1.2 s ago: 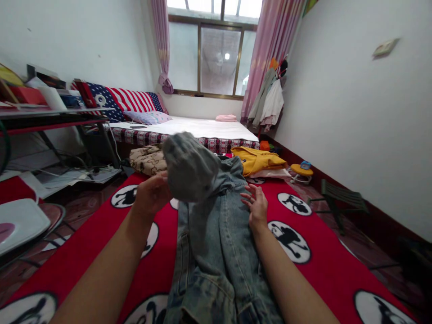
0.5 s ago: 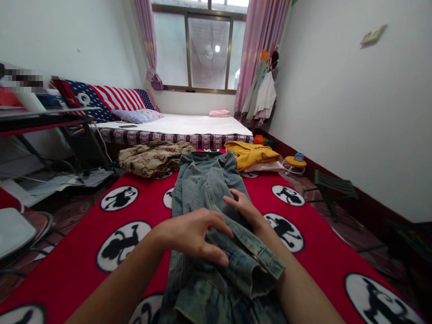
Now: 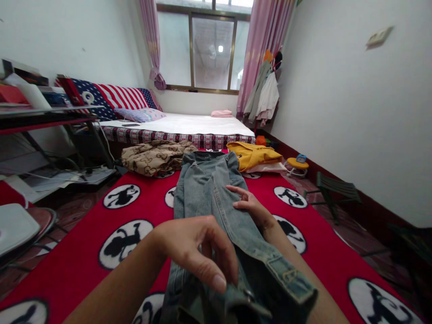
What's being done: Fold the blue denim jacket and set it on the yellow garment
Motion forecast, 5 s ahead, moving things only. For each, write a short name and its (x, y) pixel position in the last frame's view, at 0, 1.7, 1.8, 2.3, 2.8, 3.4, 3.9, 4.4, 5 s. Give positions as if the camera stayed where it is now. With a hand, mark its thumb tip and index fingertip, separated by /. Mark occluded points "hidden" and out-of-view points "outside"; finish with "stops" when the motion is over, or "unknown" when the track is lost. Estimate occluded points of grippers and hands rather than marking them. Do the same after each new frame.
blue denim jacket: (213, 216) (214, 212) (214, 212) (218, 220) (218, 235) (217, 234) (216, 241) (213, 208) (210, 181)
left hand: (232, 289)/(235, 285) (232, 224)/(233, 205) (232, 224)/(233, 205) (227, 215)/(219, 194) (223, 242)/(235, 227) (165, 300)/(207, 266) outside unknown

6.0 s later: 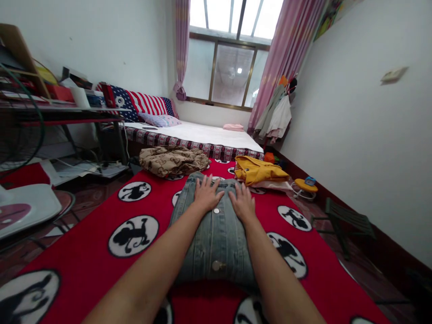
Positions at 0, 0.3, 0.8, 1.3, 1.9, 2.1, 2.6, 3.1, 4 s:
left hand: (227, 190)/(223, 178) (222, 195)/(217, 184) (220, 195)/(216, 184) unknown
right hand: (234, 187)/(239, 178) (231, 198)/(236, 189) (233, 199)/(235, 189) (232, 199)/(235, 189) (232, 199)/(235, 189) (232, 199)/(235, 189) (232, 199)/(235, 189) (232, 199)/(235, 189) (233, 195)/(236, 189)

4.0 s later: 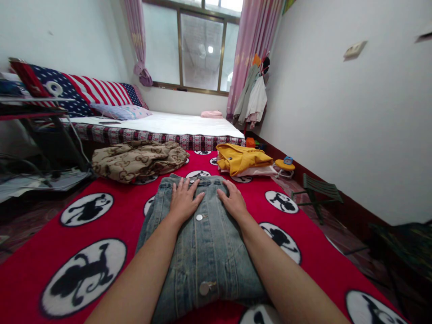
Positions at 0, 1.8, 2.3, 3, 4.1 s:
blue denim jacket: (201, 237) hidden (240, 152) (244, 153) (244, 153)
left hand: (203, 192)/(198, 180) (172, 194)/(173, 190) stops

